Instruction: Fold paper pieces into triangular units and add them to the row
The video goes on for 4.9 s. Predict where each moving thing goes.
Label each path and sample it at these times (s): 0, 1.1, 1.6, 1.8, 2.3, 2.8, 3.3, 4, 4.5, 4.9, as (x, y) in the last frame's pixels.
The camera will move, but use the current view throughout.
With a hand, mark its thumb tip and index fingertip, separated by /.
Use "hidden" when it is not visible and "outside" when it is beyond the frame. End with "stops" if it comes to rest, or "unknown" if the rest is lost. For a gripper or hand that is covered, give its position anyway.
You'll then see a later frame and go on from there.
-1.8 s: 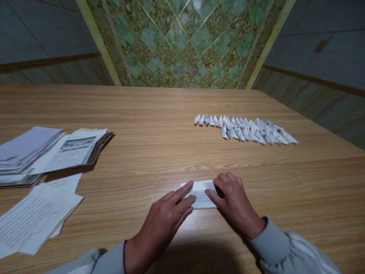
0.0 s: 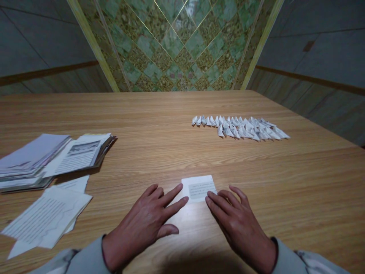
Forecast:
small white printed paper piece: (199, 189) (183, 195) (194, 209) (193, 203) (194, 199) (194, 197) (194, 196) stops
left hand: (180, 233)/(187, 201) (173, 205)/(173, 216) (181, 217)/(189, 216) (186, 214)/(188, 218) (185, 203)/(184, 207) (186, 202)/(181, 206) (186, 202)/(181, 205) (193, 206)/(197, 202) (192, 221)/(204, 206) (188, 218)/(200, 204)
right hand: (214, 210)/(204, 202) (214, 190)/(211, 192) (203, 202)/(202, 210) (203, 208)/(201, 213) (202, 199)/(208, 207) (202, 198)/(207, 201) (202, 197)/(207, 200) (202, 197)/(203, 193) (205, 194)/(202, 188) (205, 192)/(202, 187)

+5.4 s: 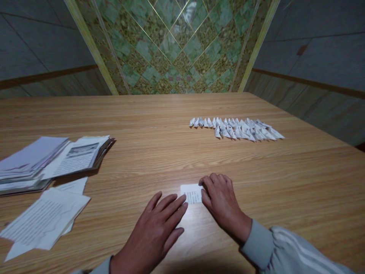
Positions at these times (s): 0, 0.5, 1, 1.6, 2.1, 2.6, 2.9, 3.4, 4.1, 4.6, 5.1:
left hand: (180, 225)/(191, 206) (186, 204)/(193, 201) (192, 196)/(195, 204) (185, 207)/(184, 211) (184, 200)/(181, 203) (183, 198)/(179, 201) (184, 198)/(178, 202) (182, 198)/(177, 199) (188, 201)/(185, 206) (185, 210)/(186, 208) (185, 245)/(190, 215)
right hand: (205, 190)/(200, 187) (210, 181)/(207, 185) (211, 191)/(201, 192) (202, 205)/(198, 206) (193, 207)/(198, 205) (193, 202)/(197, 205) (193, 200)/(198, 205) (194, 202)/(198, 205) (195, 203)/(197, 201) (199, 208)/(195, 210) (194, 201)/(198, 198)

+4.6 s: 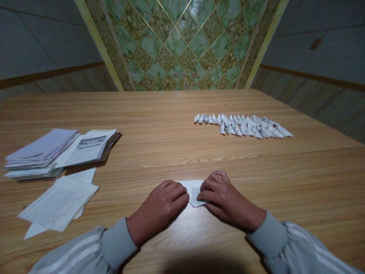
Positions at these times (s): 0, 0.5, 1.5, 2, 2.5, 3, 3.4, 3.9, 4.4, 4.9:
left hand: (188, 203)/(189, 201) (188, 235)/(194, 208) (184, 241)/(195, 205) (182, 238)/(196, 206) (180, 236)/(197, 206) (188, 239)/(200, 205) (198, 236)/(203, 206) (198, 232)/(202, 210) stops
right hand: (203, 202)/(199, 203) (197, 195)/(201, 193) (196, 191)/(201, 188) (201, 183)/(207, 184) (203, 186)/(205, 185) (202, 184)/(202, 183) (205, 190)/(203, 186) (202, 197)/(202, 191) (203, 190)/(204, 189) (202, 189)/(207, 193)

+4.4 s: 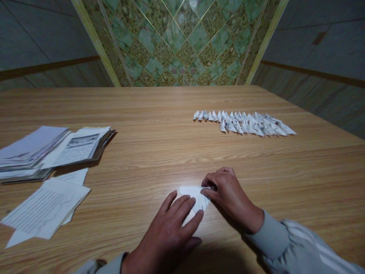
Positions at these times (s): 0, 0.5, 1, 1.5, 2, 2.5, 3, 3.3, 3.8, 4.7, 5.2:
left hand: (198, 235)/(202, 214) (198, 234)/(202, 214) (197, 233)/(202, 213) (197, 232)/(202, 214) (195, 228)/(200, 213) (192, 195)/(198, 187) (191, 194)/(192, 194) (189, 195)/(190, 193) (194, 213)/(197, 195) (189, 201)/(188, 200) (187, 194)/(191, 187)
right hand: (202, 191)/(204, 190) (202, 191)/(207, 194) (203, 193)/(209, 192) (201, 195)/(208, 197) (202, 193)/(207, 197) (201, 193)/(206, 196) (201, 195)/(201, 198) (206, 201)/(198, 199) (205, 202)/(198, 200) (218, 201)/(209, 199) (197, 201)/(197, 189)

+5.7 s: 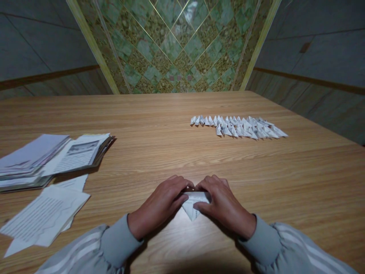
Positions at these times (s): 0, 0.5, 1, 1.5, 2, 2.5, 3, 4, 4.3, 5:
small white printed paper piece: (193, 203) (196, 191) (195, 191) (196, 189) (196, 190) (195, 190) (195, 190) (196, 190) (195, 190) (194, 185)
left hand: (189, 194)/(194, 193) (191, 195)/(189, 200) (190, 200)/(187, 202) (189, 195)/(186, 200) (187, 192)/(183, 195) (186, 192)/(182, 194) (188, 193)/(188, 194) (185, 207)/(190, 201) (180, 203)/(182, 201) (192, 189)/(192, 188)
right hand: (196, 203)/(196, 194) (197, 188)/(199, 194) (199, 199)/(203, 201) (205, 197)/(208, 201) (208, 192)/(213, 198) (209, 194)/(215, 196) (197, 204)/(200, 204) (209, 200)/(211, 207) (208, 200)/(208, 206) (198, 187)/(201, 193)

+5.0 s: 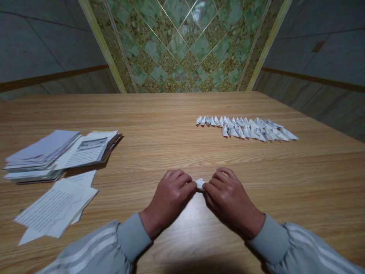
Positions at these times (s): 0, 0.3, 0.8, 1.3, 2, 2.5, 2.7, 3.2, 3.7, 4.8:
small white printed paper piece: (200, 185) (201, 190) (202, 188) (206, 192) (202, 187) (202, 193) (202, 192) (202, 190) (199, 193) (192, 201)
left hand: (198, 189)/(197, 188) (199, 189)/(196, 189) (190, 182)/(189, 187) (195, 187)/(201, 187) (204, 197)/(202, 189) (209, 198)/(203, 187) (209, 199)/(201, 188) (202, 199)/(204, 178) (196, 190)/(198, 183) (201, 196)/(199, 188)
right hand: (204, 188)/(206, 194) (203, 188)/(208, 192) (215, 181)/(220, 189) (209, 187)/(206, 192) (205, 186)/(205, 190) (202, 190)/(203, 190) (202, 190)/(204, 188) (208, 196)/(200, 178) (207, 193)/(197, 187) (199, 195)/(199, 187)

